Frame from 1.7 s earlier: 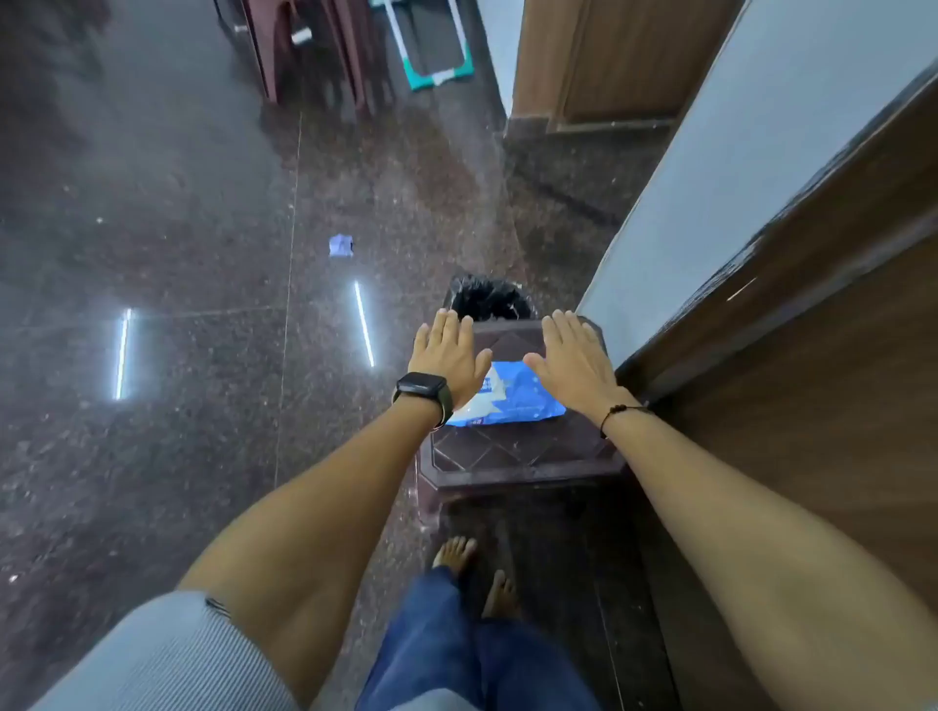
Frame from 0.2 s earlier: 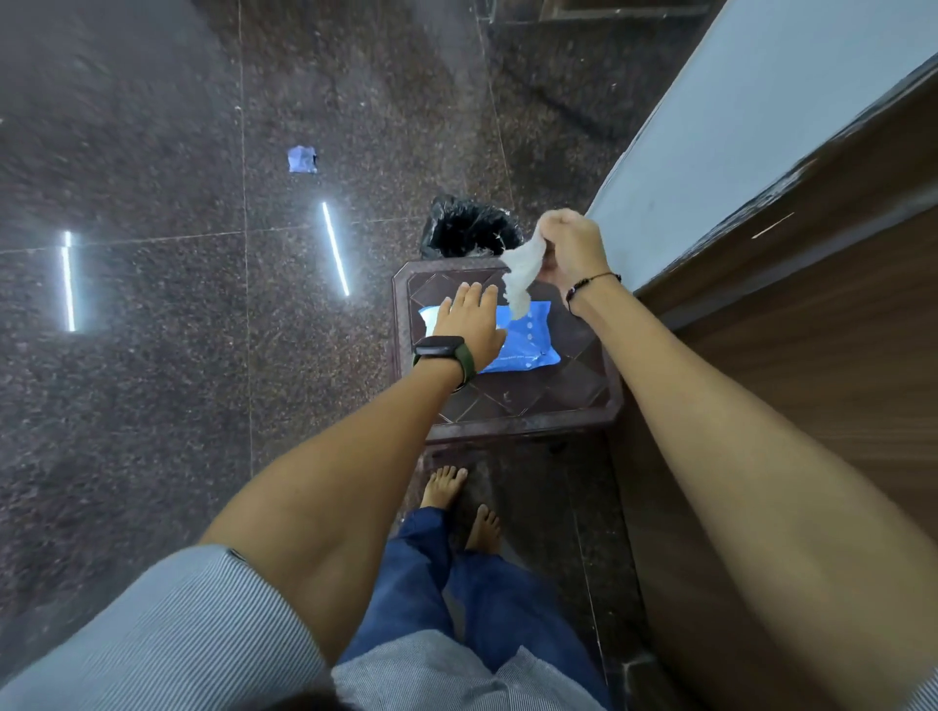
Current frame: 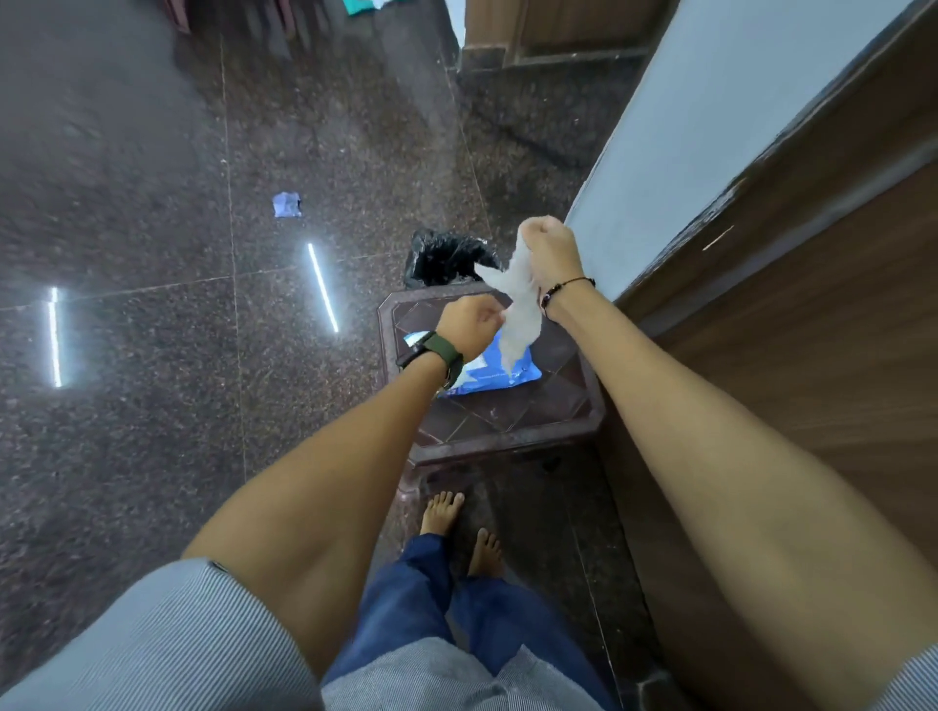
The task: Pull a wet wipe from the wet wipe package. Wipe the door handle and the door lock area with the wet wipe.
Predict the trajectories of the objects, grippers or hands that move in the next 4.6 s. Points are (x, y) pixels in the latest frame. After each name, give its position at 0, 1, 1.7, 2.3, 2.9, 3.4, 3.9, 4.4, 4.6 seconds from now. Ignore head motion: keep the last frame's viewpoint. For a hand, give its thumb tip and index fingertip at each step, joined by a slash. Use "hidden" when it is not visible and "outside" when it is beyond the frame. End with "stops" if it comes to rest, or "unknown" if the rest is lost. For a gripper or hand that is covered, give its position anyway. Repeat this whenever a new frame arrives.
white wet wipe: (516, 301) outside hidden hidden hidden hidden hidden hidden hidden
left hand: (498, 312)/(497, 313) outside outside outside unknown
right hand: (527, 238)/(522, 241) outside unknown

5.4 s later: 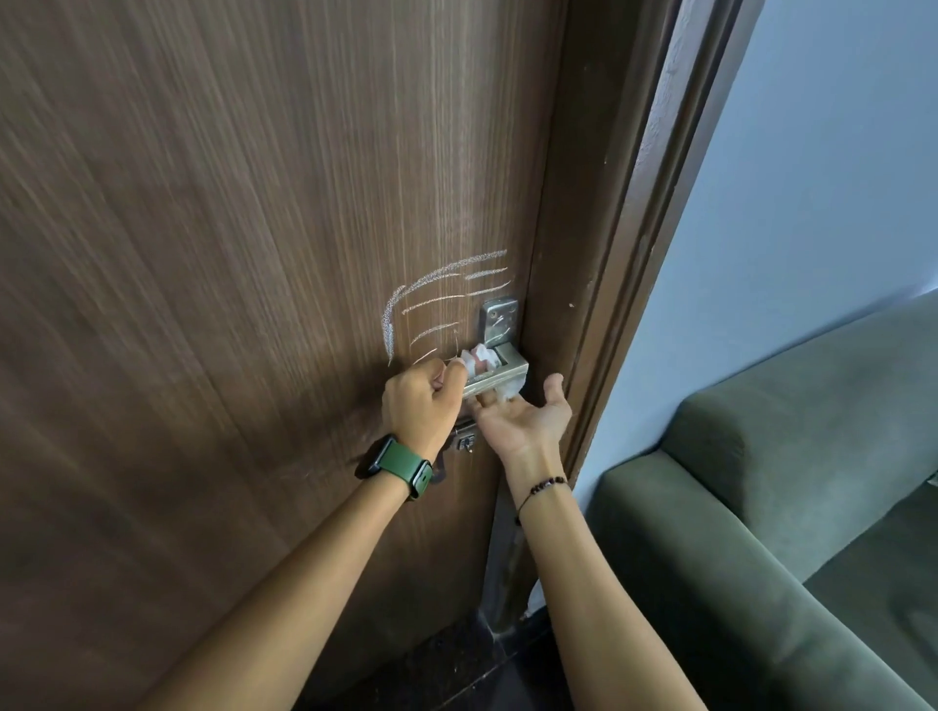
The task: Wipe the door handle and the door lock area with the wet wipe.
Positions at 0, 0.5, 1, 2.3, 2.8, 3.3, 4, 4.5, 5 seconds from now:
white wet wipe: (490, 367) (491, 404) (505, 357) (504, 368) (516, 384) (488, 385) (469, 398) (462, 381) (469, 387)
left hand: (459, 362)/(441, 400) (452, 360)/(446, 394) (416, 360)/(452, 380) (432, 370)/(460, 377) (435, 365)/(466, 373) (436, 362)/(468, 371) (406, 366)/(441, 374) (414, 377)/(453, 387) (383, 385)/(432, 396)
right hand: (546, 365)/(488, 356) (517, 390)/(511, 379) (514, 353)/(512, 350) (510, 379)/(506, 372) (523, 393)/(528, 380) (485, 397)/(484, 394) (462, 407)/(464, 386) (501, 379)/(498, 386) (498, 383)/(493, 380)

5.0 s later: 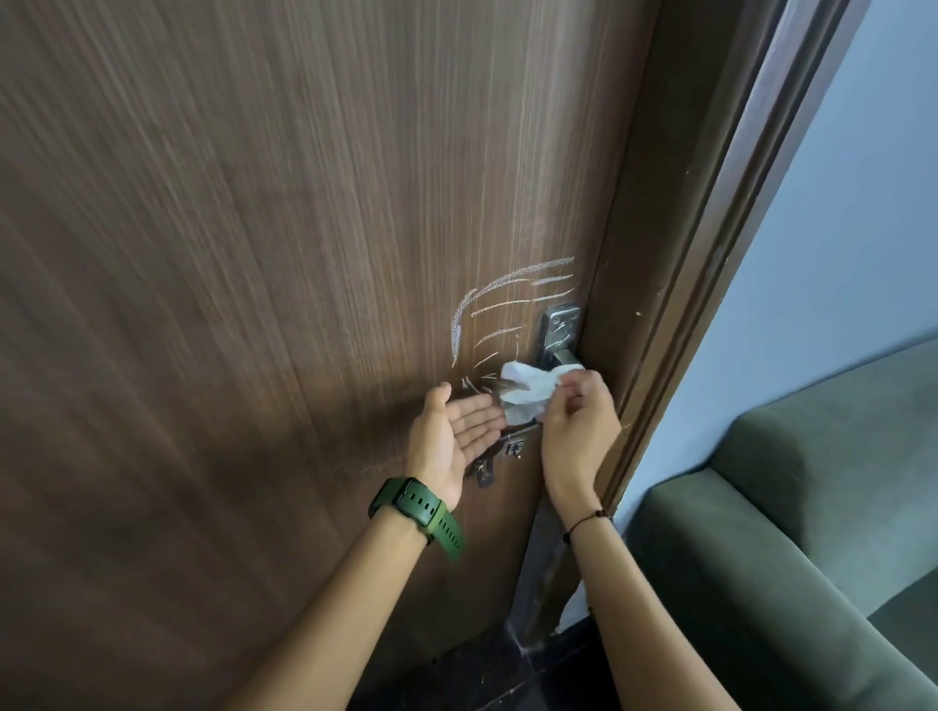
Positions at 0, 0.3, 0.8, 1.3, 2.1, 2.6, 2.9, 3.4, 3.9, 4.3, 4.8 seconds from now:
white wet wipe: (529, 390) (530, 386) (504, 410) (542, 390) (579, 305) (561, 342) (554, 343) (546, 349) (567, 312) (568, 309) (569, 324)
left hand: (447, 384)/(493, 397) (458, 386)/(497, 396) (498, 425)/(508, 417) (488, 425)/(508, 413) (521, 393)/(533, 401) stops
right hand: (558, 388)/(553, 384) (553, 393)/(544, 399) (498, 427)/(503, 406) (556, 387)/(544, 370) (589, 322)/(589, 299) (581, 338)/(573, 343) (572, 338)/(564, 342) (567, 337)/(560, 346) (594, 309)/(585, 296) (581, 310)/(572, 303) (592, 319)/(586, 308)

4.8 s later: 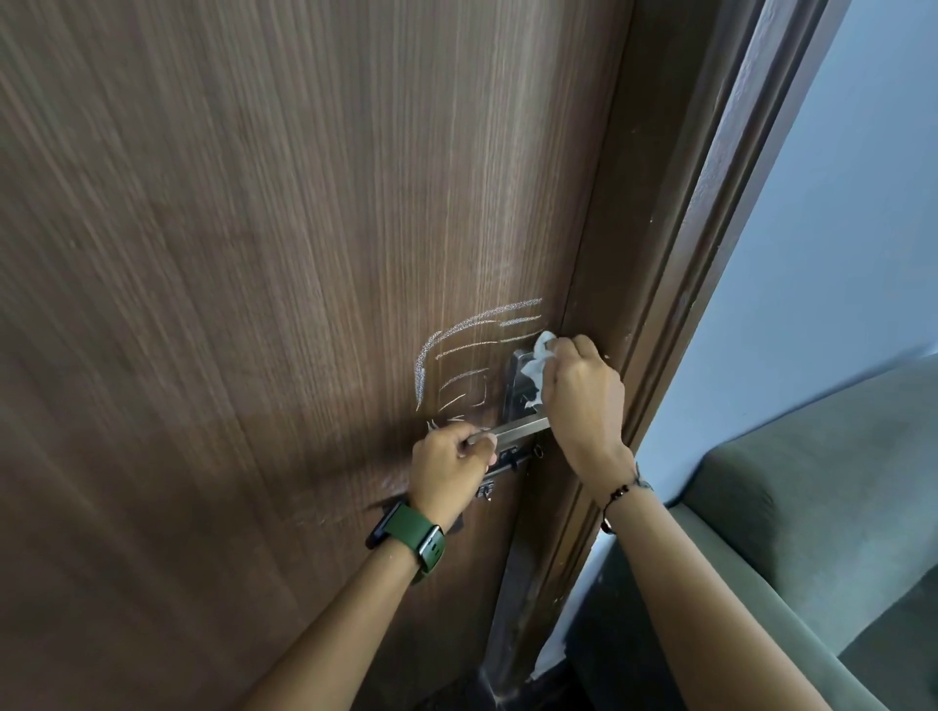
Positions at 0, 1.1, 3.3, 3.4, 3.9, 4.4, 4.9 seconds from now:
white wet wipe: (538, 365) (503, 404) (538, 390) (539, 388) (529, 388) (554, 410) (537, 428)
right hand: (561, 361)/(555, 349) (530, 409)/(518, 410) (540, 362)/(491, 371) (550, 361)/(501, 360) (550, 388)/(541, 388) (560, 420)/(551, 405) (521, 430)/(529, 428)

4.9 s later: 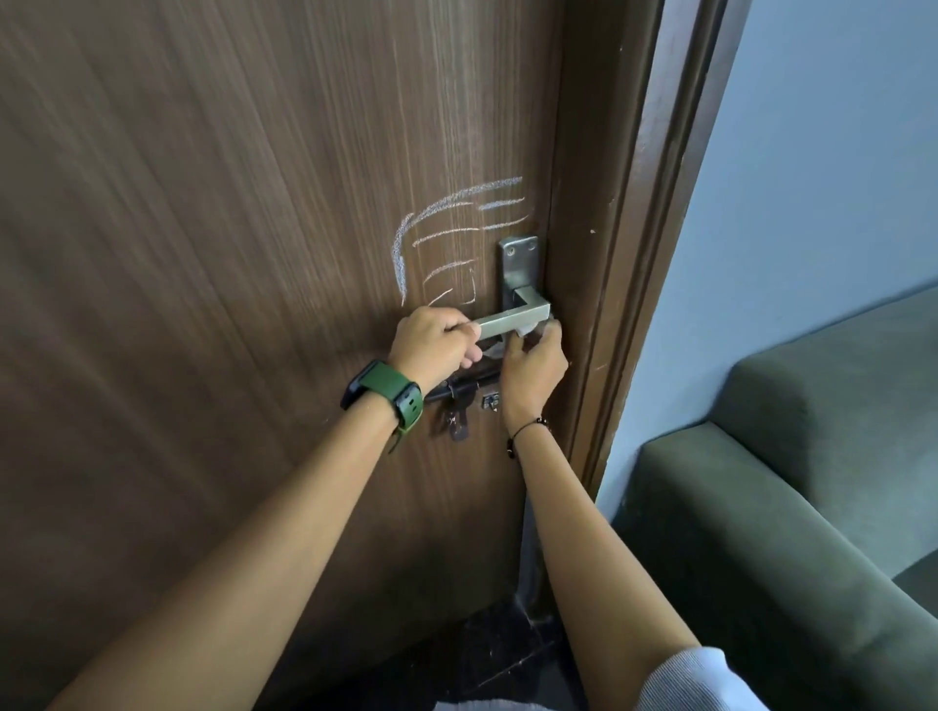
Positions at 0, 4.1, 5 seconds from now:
left hand: (470, 324)/(481, 341) (416, 319)/(456, 310) unknown
right hand: (517, 330)/(525, 328) (518, 342)/(506, 332) unknown

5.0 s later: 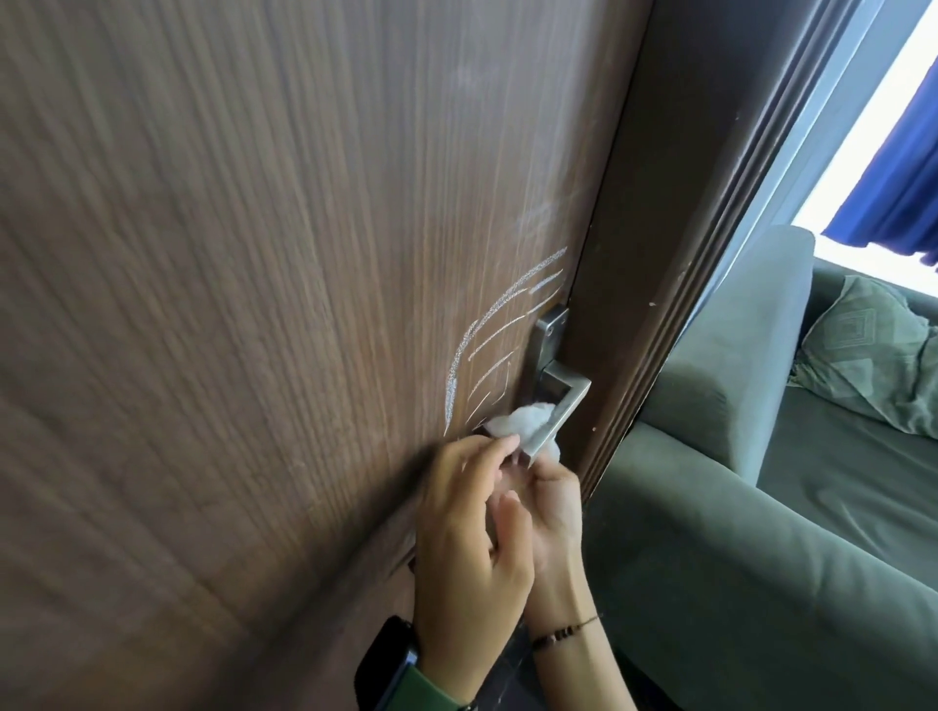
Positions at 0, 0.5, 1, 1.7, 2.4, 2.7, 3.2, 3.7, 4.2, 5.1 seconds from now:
white wet wipe: hidden hidden hidden (559, 338) (546, 360) (498, 333) (433, 270) (413, 269) (405, 260) (405, 273)
brown wooden door with metal lever handle: (286, 337) (286, 337) (286, 337) (286, 337) (277, 307) (226, 301) (177, 227) (160, 231) (146, 248) (116, 237)

